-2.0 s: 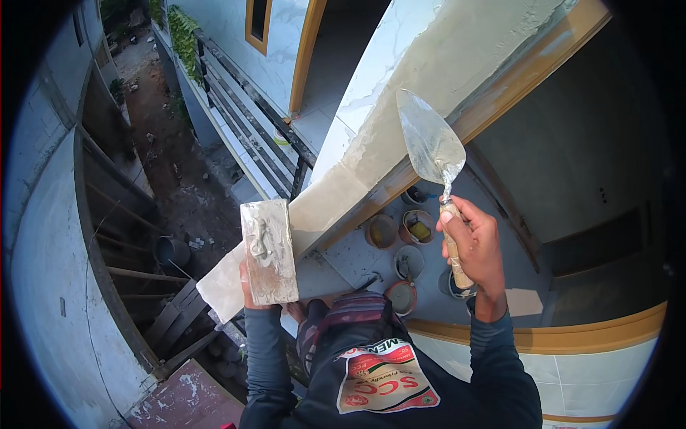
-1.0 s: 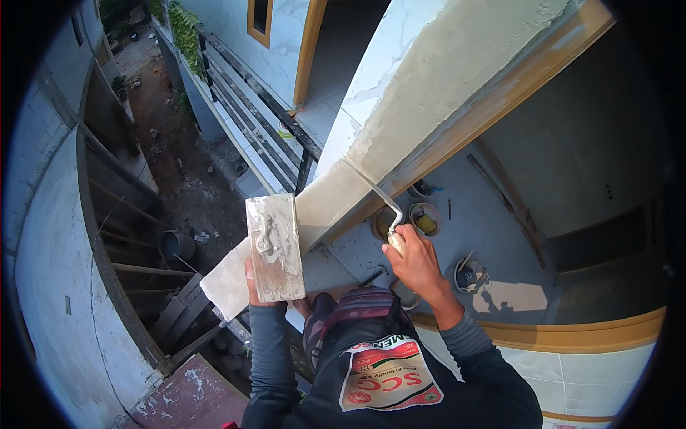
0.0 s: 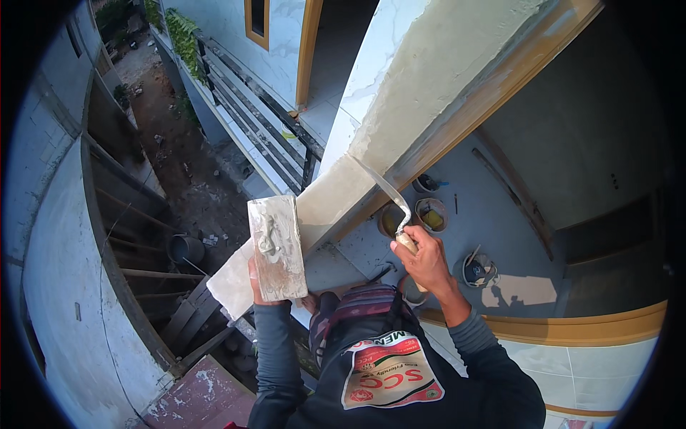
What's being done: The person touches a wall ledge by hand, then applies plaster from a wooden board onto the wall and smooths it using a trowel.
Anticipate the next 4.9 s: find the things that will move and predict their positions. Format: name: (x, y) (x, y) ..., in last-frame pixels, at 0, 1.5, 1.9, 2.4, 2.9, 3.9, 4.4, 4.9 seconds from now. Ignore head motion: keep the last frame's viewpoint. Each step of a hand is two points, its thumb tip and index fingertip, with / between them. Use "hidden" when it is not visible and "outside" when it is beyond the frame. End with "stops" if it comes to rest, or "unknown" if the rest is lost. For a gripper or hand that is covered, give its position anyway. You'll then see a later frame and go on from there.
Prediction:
metal trowel with wooden handle: (400, 205) (399, 190) (403, 186) (407, 185) (416, 179) (587, 48) (596, 44) (523, 110)
rectangular wooden plaster board: (278, 248) (297, 247) (288, 242) (285, 244) (280, 242) (286, 237) (293, 238) (297, 237)
left hand: (249, 253)/(266, 232) (271, 237)/(290, 223) (261, 235)/(280, 222) (258, 240)/(276, 225) (255, 241)/(274, 225) (260, 235)/(280, 218) (268, 227)/(288, 213) (272, 222)/(292, 208)
right hand: (396, 240)/(404, 230) (397, 233)/(405, 220) (398, 230)/(407, 219) (402, 225)/(410, 214) (404, 222)/(415, 209) (586, 96)/(565, 88) (610, 100)/(592, 98) (546, 157)/(530, 157)

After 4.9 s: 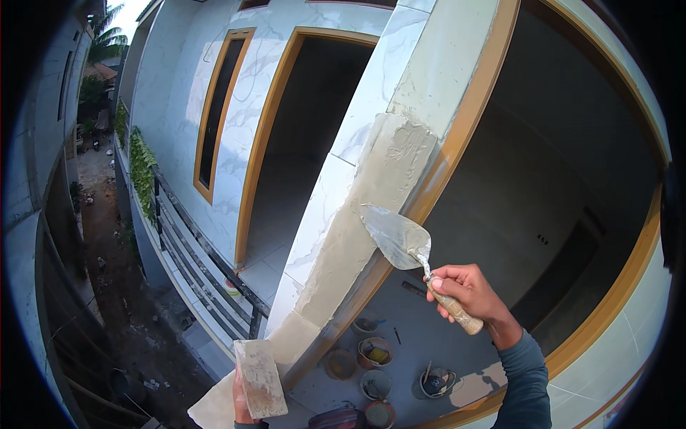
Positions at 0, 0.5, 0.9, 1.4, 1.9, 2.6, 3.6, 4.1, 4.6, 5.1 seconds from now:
metal trowel with wooden handle: (416, 251) (445, 197) (390, 291) (406, 260) (418, 221) (426, 288) (368, 275) (427, 225) (426, 253) (419, 266)
rectangular wooden plaster board: (260, 379) (260, 380) (257, 380) (256, 379) (255, 382) (329, 269) (234, 369) (212, 378) (218, 384) (223, 388)
left hand: (237, 366)/(253, 355) (235, 369)/(250, 357) (231, 371)/(248, 360) (231, 372)/(248, 360) (231, 374)/(247, 362) (322, 256)/(291, 231) (221, 361)/(187, 341) (189, 370)/(186, 352) (193, 381)/(202, 365) (199, 386)/(208, 370)
right hand: (437, 274)/(428, 279) (468, 225)/(453, 231) (399, 317)/(394, 318) (421, 280)/(414, 287) (444, 227)/(432, 245) (439, 325)/(421, 317) (378, 305)/(358, 302) (428, 276)/(413, 259) (447, 280)/(433, 276) (443, 286)/(431, 289)

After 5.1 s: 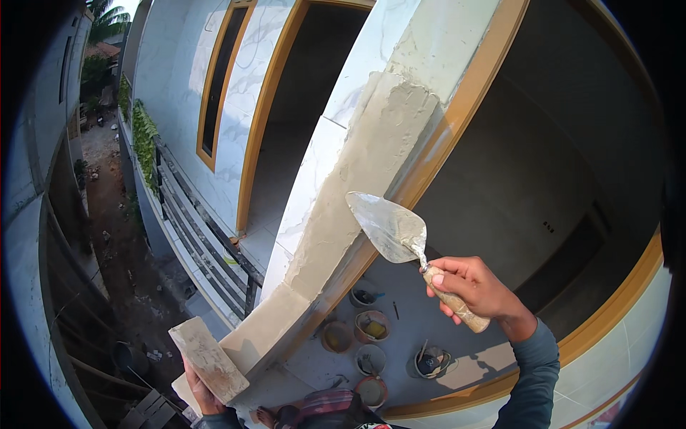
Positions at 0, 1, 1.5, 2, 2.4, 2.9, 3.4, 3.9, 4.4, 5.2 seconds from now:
metal trowel with wooden handle: (413, 245) (445, 158) (418, 201) (390, 258) (405, 240) (363, 271) (370, 284) (404, 239) (355, 291) (384, 260)
right hand: (438, 270)/(424, 272) (473, 196)/(454, 196) (452, 237)/(432, 237) (399, 307)/(391, 295) (409, 294)/(406, 278) (389, 298)/(372, 297) (380, 322)/(373, 312) (412, 287)/(403, 273) (361, 331)/(365, 314) (387, 308)/(389, 293)

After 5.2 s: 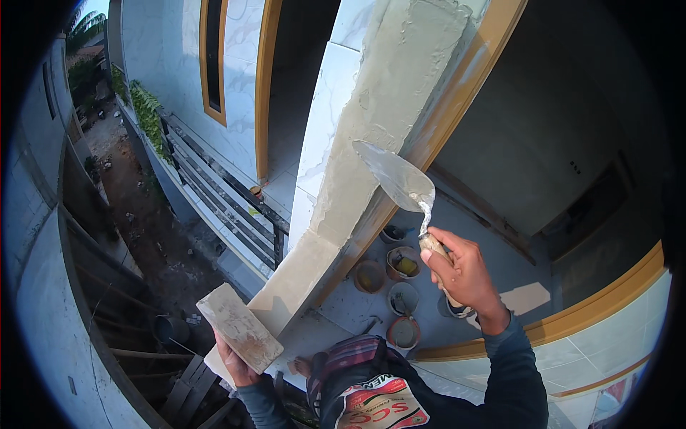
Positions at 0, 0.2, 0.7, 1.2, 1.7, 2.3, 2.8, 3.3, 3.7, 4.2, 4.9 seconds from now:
metal trowel with wooden handle: (419, 199) (437, 166) (365, 292) (365, 305) (320, 292) (329, 298) (323, 275) (321, 282) (330, 297) (354, 306) (360, 340)
rectangular wooden plaster board: (239, 328) (237, 328) (219, 330) (211, 333) (201, 371) (198, 364) (201, 355) (202, 356) (254, 332) (277, 299) (277, 314)
left hand: (216, 331)/(227, 312) (216, 332)/(227, 314) (203, 333)/(213, 318) (195, 338)/(202, 322) (191, 378)/(191, 361) (184, 370)/(190, 352) (190, 359)/(195, 343) (189, 359)/(196, 343) (238, 332)/(247, 316) (272, 289)/(281, 271) (260, 312)/(275, 293)
right hand: (425, 255)/(425, 237) (442, 230)/(433, 211) (376, 330)/(374, 315) (386, 312)/(372, 324) (334, 300)/(316, 311) (345, 304)/(325, 315) (337, 289)/(315, 299) (333, 290)/(316, 300) (340, 334)/(342, 314) (370, 324)/(370, 309) (391, 335)/(379, 356)

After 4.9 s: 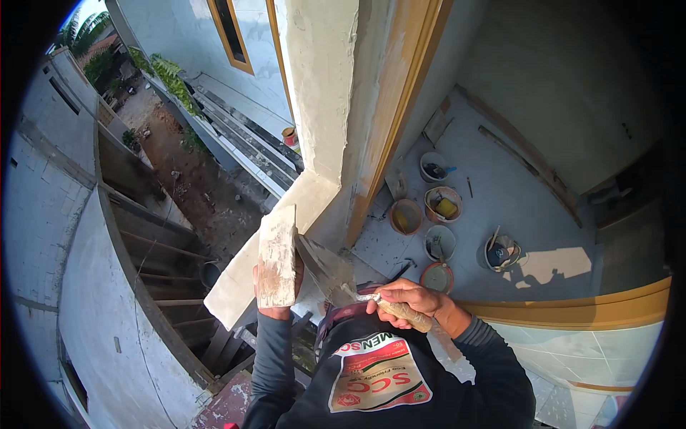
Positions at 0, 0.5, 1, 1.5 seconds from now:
metal trowel with wooden handle: (352, 292) (382, 263) (382, 217) (375, 207)
rectangular wooden plaster board: (277, 257) (286, 235) (303, 250) (263, 252)
left hand: (260, 255)/(274, 235) (262, 241)/(276, 223) (275, 248)/(295, 237) (241, 256)/(254, 239)
right hand: (385, 290)/(372, 312) (405, 293)/(407, 275) (392, 257)/(396, 241) (384, 246)/(390, 238)

